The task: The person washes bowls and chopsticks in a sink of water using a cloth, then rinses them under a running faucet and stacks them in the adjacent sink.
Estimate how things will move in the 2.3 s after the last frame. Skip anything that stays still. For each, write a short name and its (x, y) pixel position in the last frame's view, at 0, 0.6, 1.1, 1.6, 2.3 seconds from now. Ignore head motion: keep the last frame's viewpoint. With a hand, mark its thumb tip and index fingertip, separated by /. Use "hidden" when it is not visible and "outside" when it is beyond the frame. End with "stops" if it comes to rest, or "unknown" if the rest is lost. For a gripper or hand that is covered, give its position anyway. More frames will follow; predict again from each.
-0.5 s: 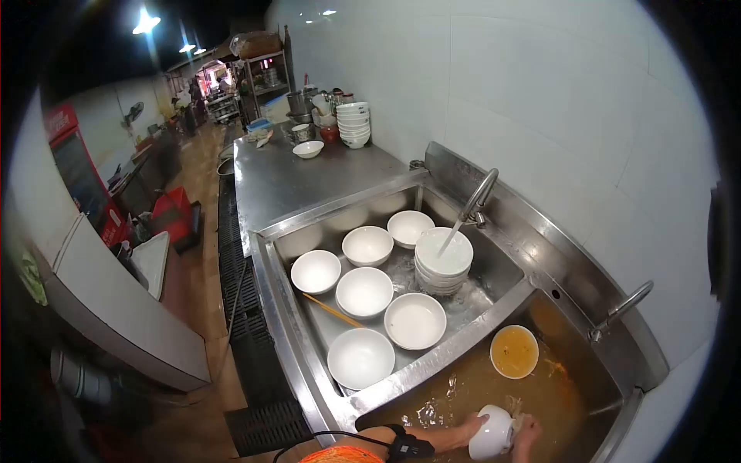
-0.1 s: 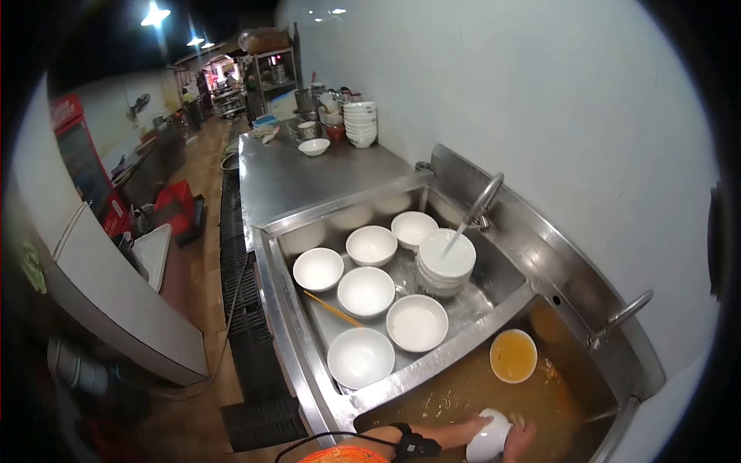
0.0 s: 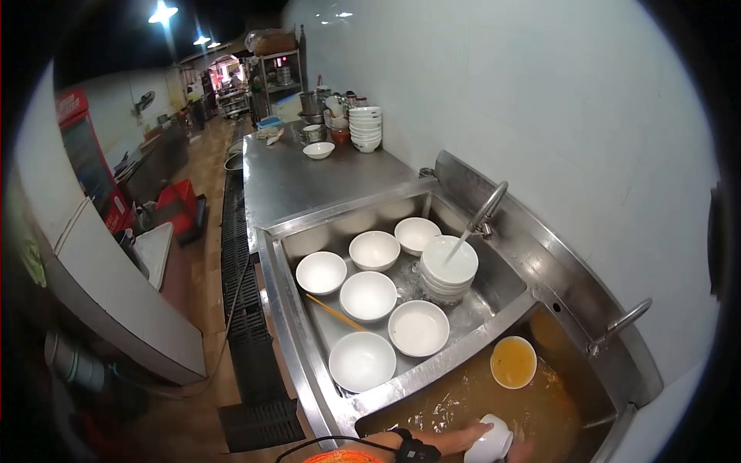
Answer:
white ceramic bowl: (489, 441) (506, 441) (507, 454) (483, 450) (503, 442)
wet dish cloth: (516, 431) (519, 460) hidden hidden hidden
left hand: (493, 424)/(489, 425) (511, 441)/(518, 431) (505, 453)/(522, 445) (497, 449)/(506, 440) (500, 451)/(514, 434)
right hand: (517, 431)/(517, 430) (534, 459)/(531, 455) (508, 440)/(514, 435) (481, 461)/(492, 449) (490, 439)/(478, 436)

